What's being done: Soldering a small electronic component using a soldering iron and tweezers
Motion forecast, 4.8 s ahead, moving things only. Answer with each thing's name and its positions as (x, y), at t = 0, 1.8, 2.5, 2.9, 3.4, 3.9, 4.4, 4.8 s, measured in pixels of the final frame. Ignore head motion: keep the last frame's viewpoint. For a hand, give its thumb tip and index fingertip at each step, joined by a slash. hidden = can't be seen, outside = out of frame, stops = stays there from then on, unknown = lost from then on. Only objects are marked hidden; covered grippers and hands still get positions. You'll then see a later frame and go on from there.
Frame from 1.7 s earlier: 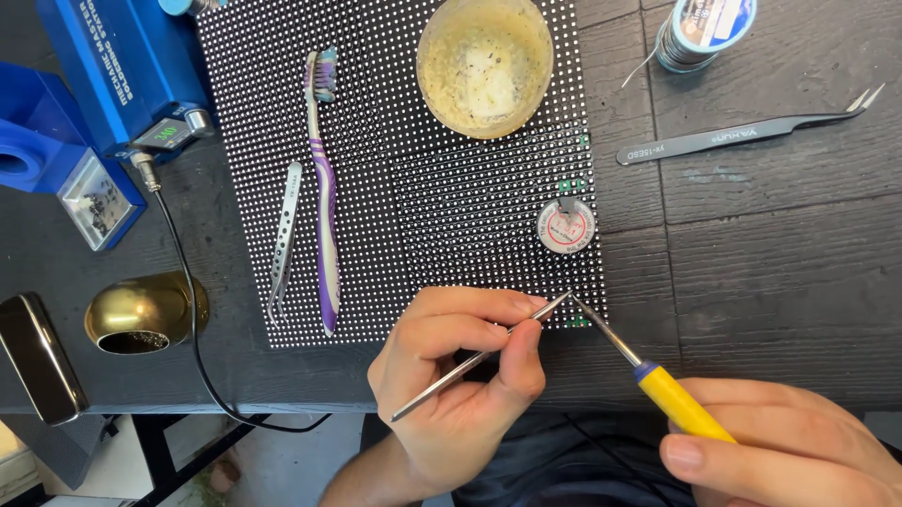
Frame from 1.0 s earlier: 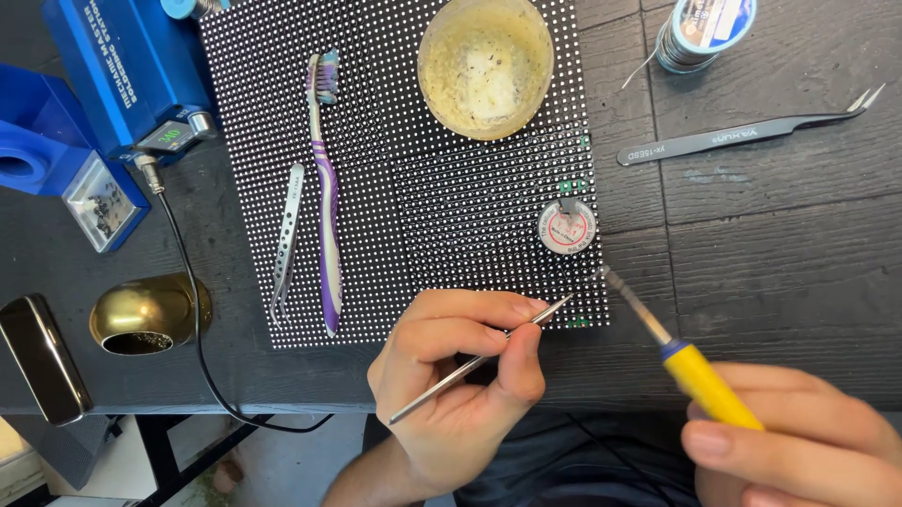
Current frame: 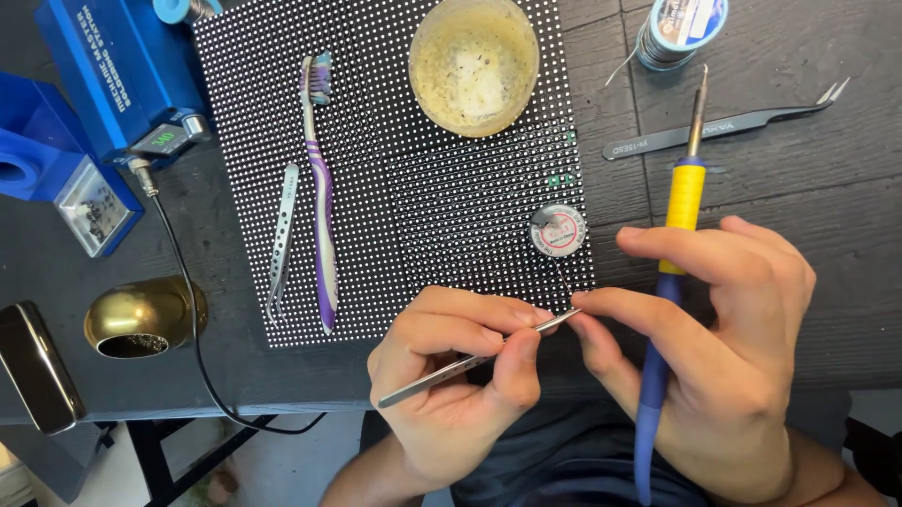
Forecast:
yellow and blue soldering iron: (681, 225) (774, 422) (696, 447) (684, 447) (679, 443) (673, 434) stops
straight silver tweezers: (476, 361) (485, 336) (497, 335) stops
left hand: (534, 333)/(493, 348) (521, 329)/(500, 313) (536, 321)/(522, 312) (542, 320)/(530, 317) stops
right hand: (580, 317)/(587, 303) (722, 458)/(766, 457) (657, 477)/(681, 478) (650, 470)/(666, 474) (648, 467)/(661, 454) (657, 479)/(644, 454) (665, 475)/(641, 450) (665, 475)/(642, 449)

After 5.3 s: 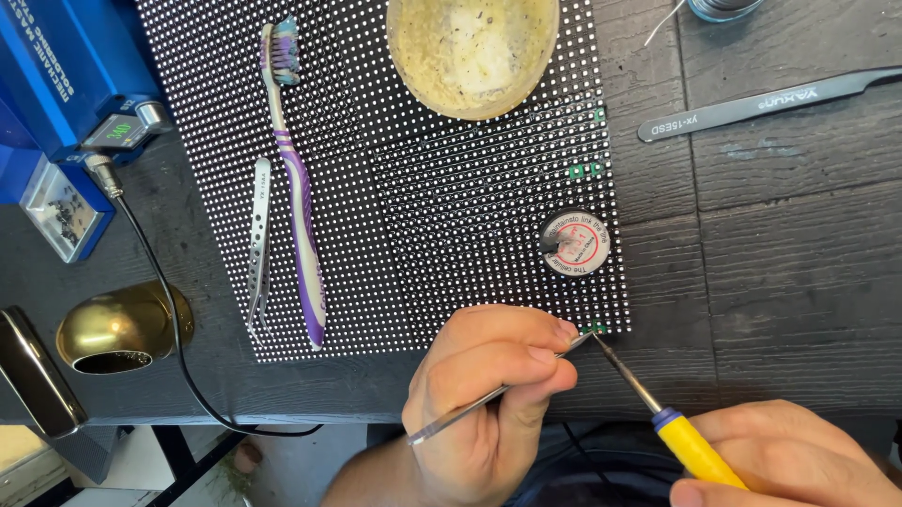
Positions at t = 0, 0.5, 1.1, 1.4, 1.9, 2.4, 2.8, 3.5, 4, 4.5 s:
yellow and blue soldering iron: (706, 463) (707, 464) (725, 471) (728, 472) (730, 471) (730, 470) (734, 471) (723, 471) (714, 469) (709, 469)
straight silver tweezers: (502, 387) (503, 389) (503, 389) (497, 388) (487, 388) (488, 388) (487, 389) (481, 397) stops
left hand: (556, 372)/(542, 365) (556, 373)/(542, 365) (557, 376)/(541, 362) (550, 371)/(534, 361) (543, 368)/(528, 367) (548, 366)/(524, 360) (541, 370)/(527, 366) (535, 373)/(525, 368) (533, 375)/(510, 367) (531, 370)/(516, 367)
right hand: outside/(672, 489) outside/(673, 489) (695, 503)/(699, 484) (698, 506)/(701, 483) outside/(704, 486) outside/(698, 493) outside/(702, 491) outside/(697, 484) outside/(682, 484) outside/(669, 496)

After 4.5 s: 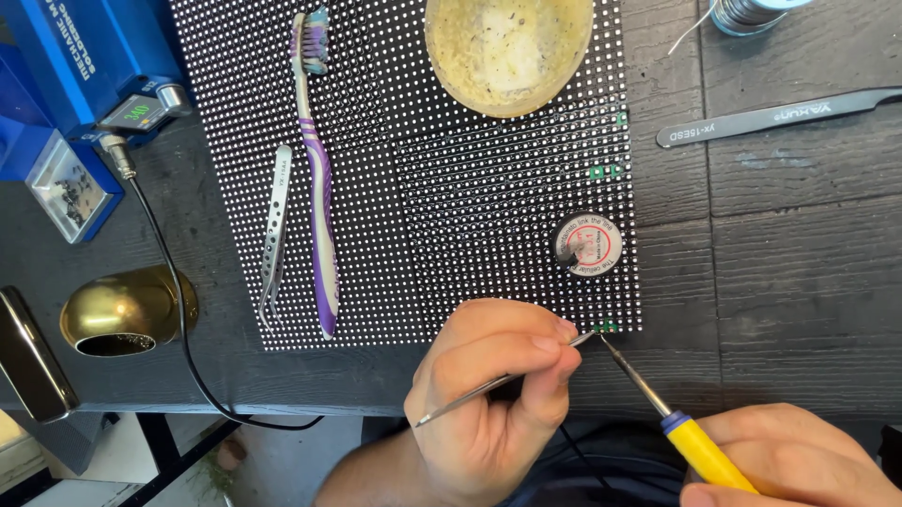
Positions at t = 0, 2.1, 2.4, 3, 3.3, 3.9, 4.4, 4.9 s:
yellow and blue soldering iron: (716, 465) (711, 461) (712, 462) (716, 466) (731, 470) outside outside outside
straight silver tweezers: (507, 377) (511, 375) (513, 377) (513, 377) (515, 375) (460, 309) (414, 254) (414, 254)
left hand: (561, 354)/(547, 351) (566, 359)/(550, 351) (569, 360)/(553, 352) (570, 362)/(554, 353) (568, 364)/(545, 351) (407, 356)/(368, 319) outside outside
right hand: outside/(676, 490) outside/(674, 483) outside/(674, 486) outside/(683, 493) outside/(695, 497) outside outside unknown

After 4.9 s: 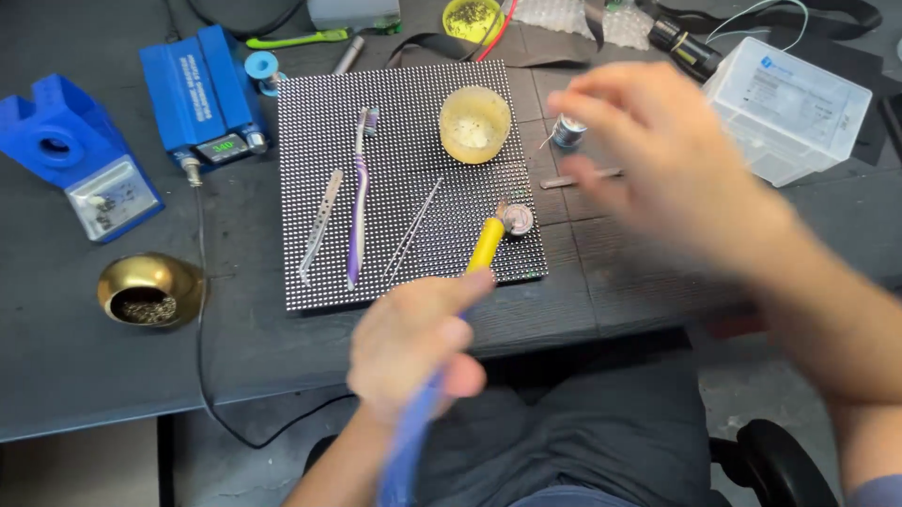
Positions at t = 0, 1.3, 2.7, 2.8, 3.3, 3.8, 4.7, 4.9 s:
yellow and blue soldering iron: (467, 286) (449, 233) (472, 241) (473, 236) (474, 243) (475, 256) (477, 245) (478, 246)
light blue spool of solder wire: (569, 130) (566, 275) (561, 268) stops
left hand: (474, 369)/(464, 313) (406, 245)/(432, 228) (451, 255)/(455, 243) (451, 250)/(453, 239) (455, 259)/(458, 246) (459, 265)/(463, 261) (464, 256)/(455, 250) (466, 259)/(457, 250)
right hand: (563, 172)/(555, 117) (550, 275)/(545, 270) (557, 273)/(533, 264) stops

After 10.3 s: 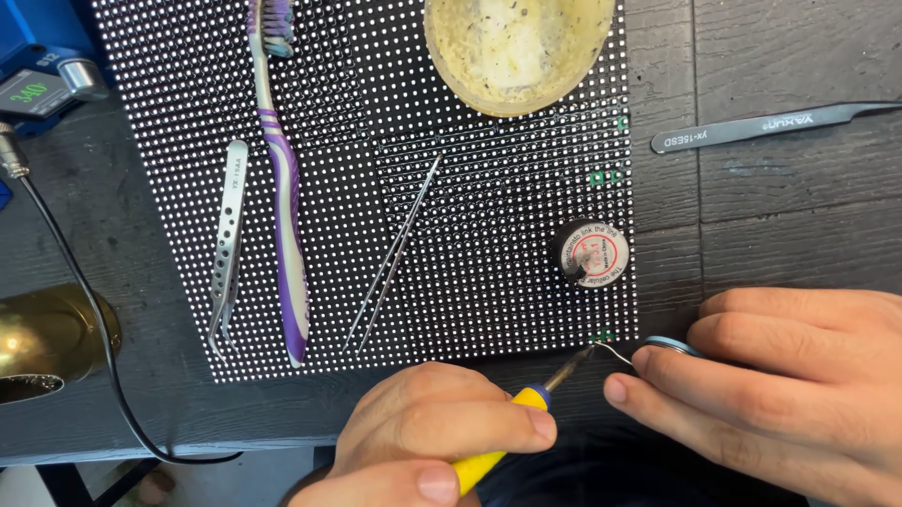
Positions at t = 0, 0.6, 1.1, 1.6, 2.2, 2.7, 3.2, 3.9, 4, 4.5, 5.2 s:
left hand: (451, 487)/(429, 490) (456, 489)/(435, 489) (436, 496)/(432, 482) (459, 492)/(435, 481) (451, 497)/(431, 486) (456, 497)/(436, 485) (472, 485)/(436, 487) (456, 494)/(435, 489) (463, 491)/(436, 491) (476, 487)/(441, 484) (469, 491)/(438, 490)

